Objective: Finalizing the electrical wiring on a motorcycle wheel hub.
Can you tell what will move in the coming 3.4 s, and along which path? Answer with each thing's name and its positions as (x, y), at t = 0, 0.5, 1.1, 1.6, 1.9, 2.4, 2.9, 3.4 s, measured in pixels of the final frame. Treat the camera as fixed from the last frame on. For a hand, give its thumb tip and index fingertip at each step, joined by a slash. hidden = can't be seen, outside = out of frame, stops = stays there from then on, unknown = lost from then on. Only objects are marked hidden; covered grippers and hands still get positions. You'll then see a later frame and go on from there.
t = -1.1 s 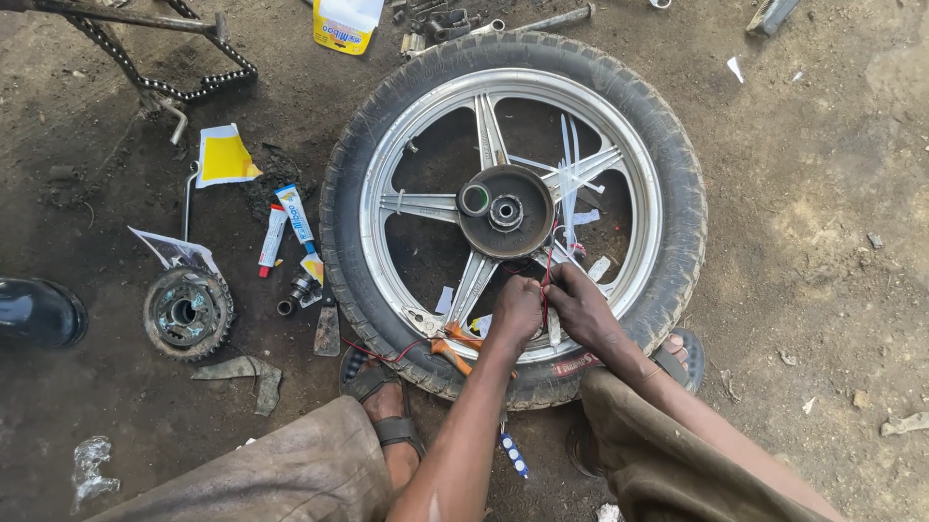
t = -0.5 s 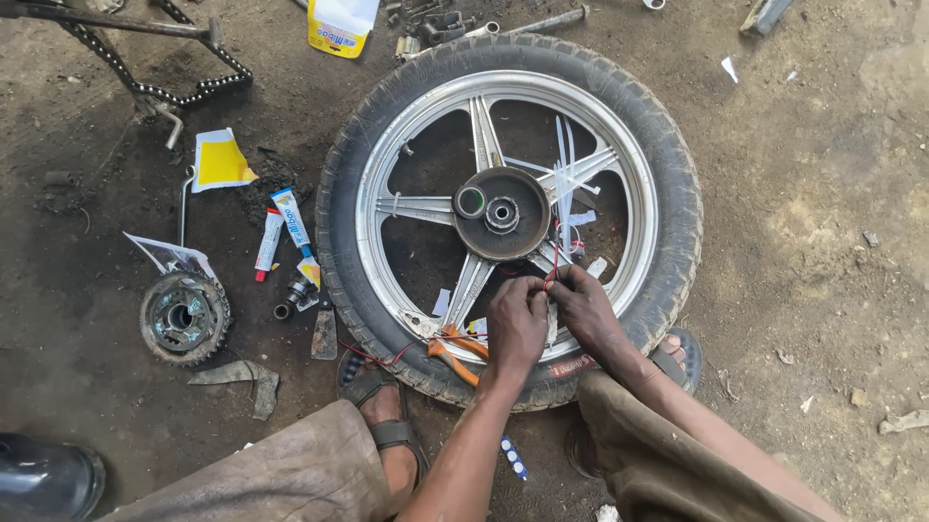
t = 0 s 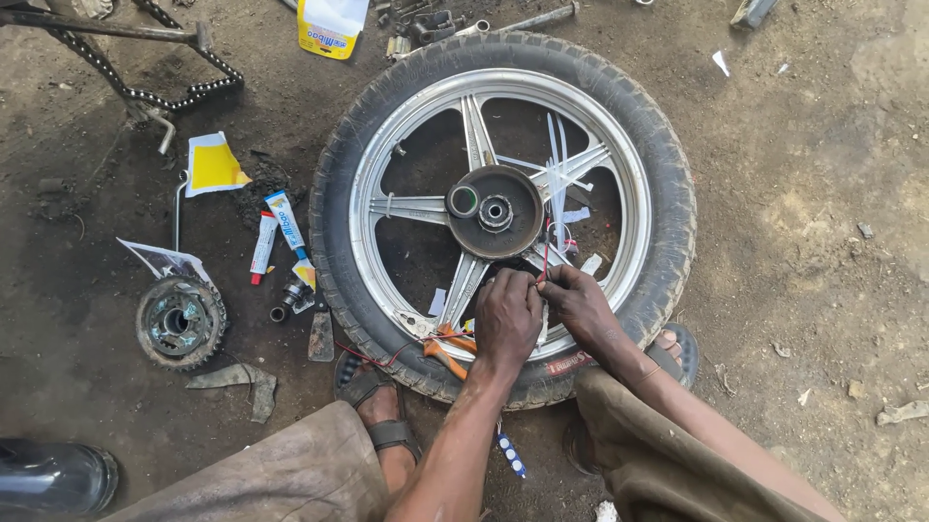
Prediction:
right hand: (534, 286)/(534, 288) (541, 287)/(538, 281) (541, 287)/(542, 266) (543, 290)/(536, 282) (534, 292)/(535, 288) (539, 282)/(538, 283) (537, 283)/(544, 284) (534, 292)/(539, 293)

